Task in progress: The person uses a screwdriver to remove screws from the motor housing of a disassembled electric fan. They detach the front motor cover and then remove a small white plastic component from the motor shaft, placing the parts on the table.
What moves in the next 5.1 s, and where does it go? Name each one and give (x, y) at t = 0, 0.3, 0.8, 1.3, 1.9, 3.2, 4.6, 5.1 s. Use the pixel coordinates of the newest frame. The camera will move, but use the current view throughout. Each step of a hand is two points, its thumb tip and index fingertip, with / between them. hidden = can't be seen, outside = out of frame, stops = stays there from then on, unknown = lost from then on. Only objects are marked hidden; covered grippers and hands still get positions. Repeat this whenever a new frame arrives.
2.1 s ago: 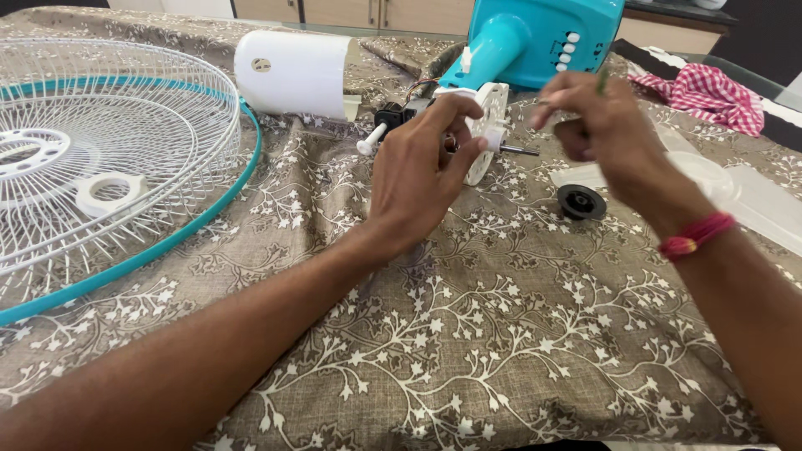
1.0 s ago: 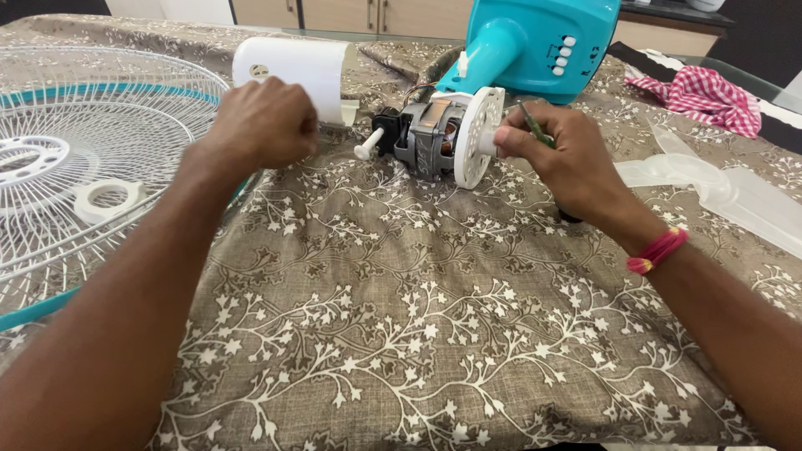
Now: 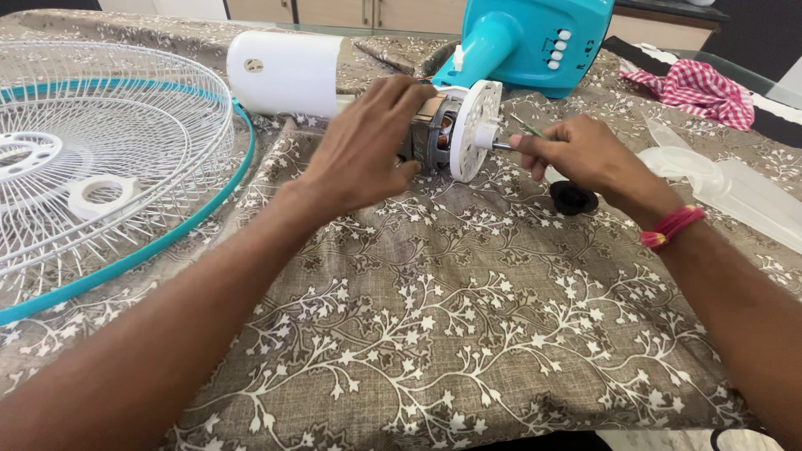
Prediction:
green screwdriver: (534, 132) (552, 116) (561, 116) (558, 112) (551, 117) (524, 181) (523, 154) (517, 146)
round white slotted motor cover: (476, 132) (464, 131) (489, 132) (490, 138) (492, 137) (462, 198) (326, 210) (295, 203)
left hand: (405, 166)/(418, 88) (434, 183)/(445, 78) (461, 167)/(462, 101) (471, 172)/(473, 95) (410, 146)/(468, 85) (410, 110)/(423, 114) (343, 171)/(300, 148) (405, 195)/(384, 130)
right hand: (514, 143)/(530, 172) (527, 138)/(538, 167) (530, 127)/(530, 144) (527, 130)/(527, 142) (503, 147)/(510, 147) (483, 202)/(473, 177) (502, 158)/(518, 178) (485, 167)/(493, 184)

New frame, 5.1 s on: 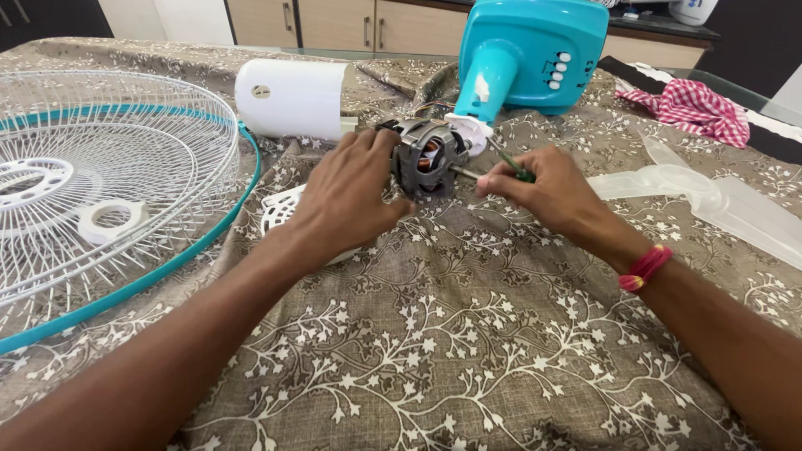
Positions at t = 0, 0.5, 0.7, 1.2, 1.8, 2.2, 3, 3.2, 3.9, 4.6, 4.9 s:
green screwdriver: (514, 164) (500, 177) (508, 171) (502, 172) (529, 150) (524, 139) (515, 133) (501, 142) (493, 145) (474, 153) (475, 148)
grey metal fan motor: (427, 158) (424, 161) (421, 160) (422, 158) (412, 152) (414, 159) (409, 157) (408, 157) (429, 164) (436, 164) (448, 162)
left hand: (405, 212)/(385, 150) (421, 197)/(393, 123) (412, 184)/(392, 125) (419, 177)/(394, 131) (407, 167)/(382, 119) (405, 185)/(389, 134) (409, 183)/(377, 131) (409, 184)/(375, 130) (442, 199)/(407, 133) (401, 178)/(409, 118) (402, 191)/(414, 119)
right hand: (483, 184)/(492, 201) (466, 197)/(481, 218) (468, 182)/(465, 207) (462, 200)/(454, 196) (499, 175)/(493, 171) (498, 154)/(495, 161) (498, 151)/(503, 156) (491, 149)/(481, 160) (480, 157)/(476, 180) (427, 201)/(467, 132) (444, 186)/(475, 129)

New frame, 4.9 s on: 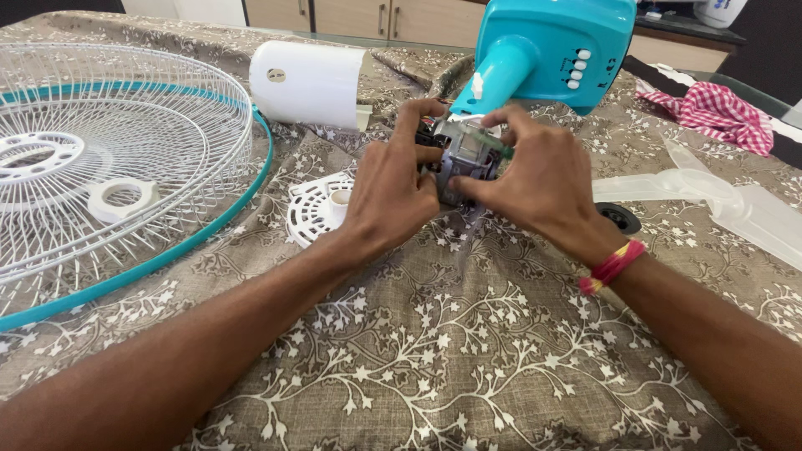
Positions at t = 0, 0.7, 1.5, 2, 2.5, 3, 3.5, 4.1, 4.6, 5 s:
green screwdriver: (494, 143) (573, 113) (587, 96) (503, 132) (554, 114) (530, 224) (528, 226) (528, 232) (533, 239) (534, 239)
grey metal fan motor: (467, 155) (501, 153) (523, 164) (523, 164) (523, 164) (529, 162) (538, 168) (540, 170) (544, 171) (555, 175)
left hand: (418, 183)/(434, 110) (463, 239)/(451, 224) (433, 201)/(389, 215) (488, 176)/(487, 181) (462, 177)/(449, 151) (461, 184)/(484, 140) (479, 190)/(493, 144) (480, 189)/(497, 145) (467, 212)/(501, 147) (475, 221)/(511, 147)
right hand: (460, 181)/(494, 124) (520, 157)/(570, 110) (567, 108)/(578, 105) (505, 133)/(483, 139) (578, 111)/(544, 142) (533, 228)/(527, 244) (536, 230)/(515, 236) (524, 229)/(512, 238) (532, 234)/(512, 240) (528, 252)/(539, 239)

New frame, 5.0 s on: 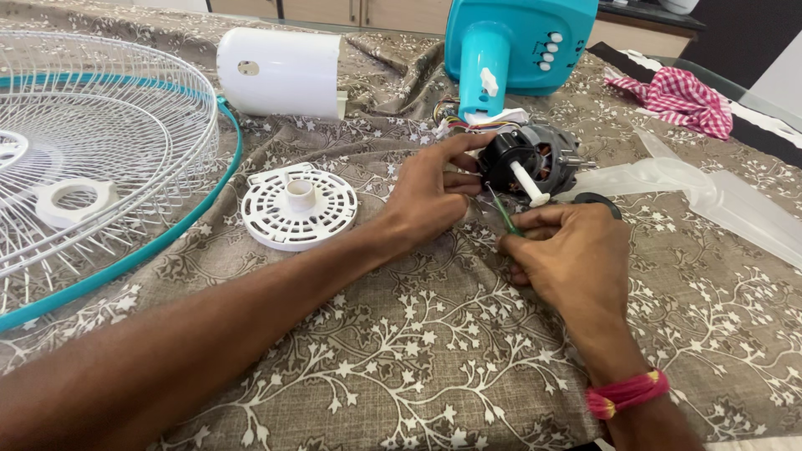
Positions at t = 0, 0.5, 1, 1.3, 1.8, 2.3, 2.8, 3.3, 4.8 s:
green screwdriver: (510, 224) (514, 218) (506, 227) (506, 226) (503, 226) (503, 219) (511, 232) (513, 240) (507, 240)
left hand: (452, 208)/(486, 132) (458, 206)/(484, 137) (459, 192)/(448, 173) (458, 196)/(448, 168) (459, 198)/(449, 166) (460, 191)/(465, 183) (465, 190)/(464, 183) (463, 189)/(467, 185) (471, 191)/(469, 183)
right hand: (505, 237)/(515, 224) (527, 205)/(500, 233) (502, 224)/(490, 228) (513, 221)/(494, 235) (505, 238)/(500, 222) (505, 233)/(498, 228) (516, 226)/(499, 221) (501, 243)/(508, 216) (481, 246)/(507, 216)

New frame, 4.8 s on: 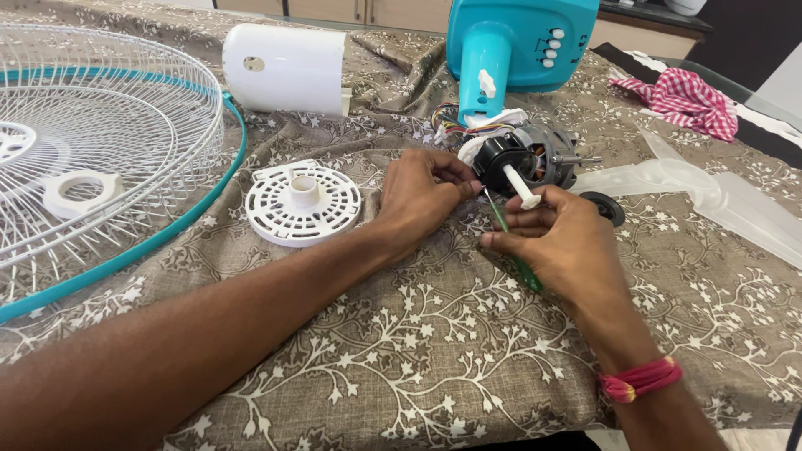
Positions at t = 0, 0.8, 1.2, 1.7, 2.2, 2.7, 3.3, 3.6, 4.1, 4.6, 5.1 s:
green screwdriver: (510, 238) (513, 239) (514, 236) (512, 240) (512, 238) (507, 237) (530, 217) (514, 213) (527, 227) (543, 229) (528, 224)
right hand: (484, 244)/(510, 214) (518, 250)/(533, 264) (523, 253)/(531, 264) (520, 255)/(530, 268) (525, 252)/(528, 265) (509, 254)/(526, 269) (517, 232)/(529, 230) (531, 220)/(517, 232) (532, 242)/(523, 214) (563, 221)/(546, 255) (545, 230)/(531, 241)

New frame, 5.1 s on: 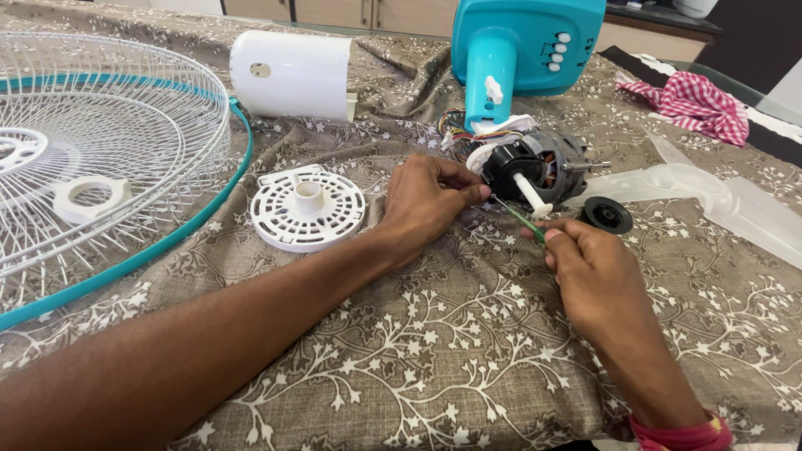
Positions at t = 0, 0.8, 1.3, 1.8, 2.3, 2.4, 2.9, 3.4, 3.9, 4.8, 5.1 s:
right hand: (550, 233)/(535, 244) (544, 228)/(524, 245) (546, 233)/(527, 246) (539, 230)/(533, 236) (518, 244)/(543, 221) (516, 239)/(537, 224) (542, 231)/(534, 234) (528, 240)/(533, 231) (525, 244)/(537, 234) (535, 226)/(532, 229) (545, 235)/(530, 234)

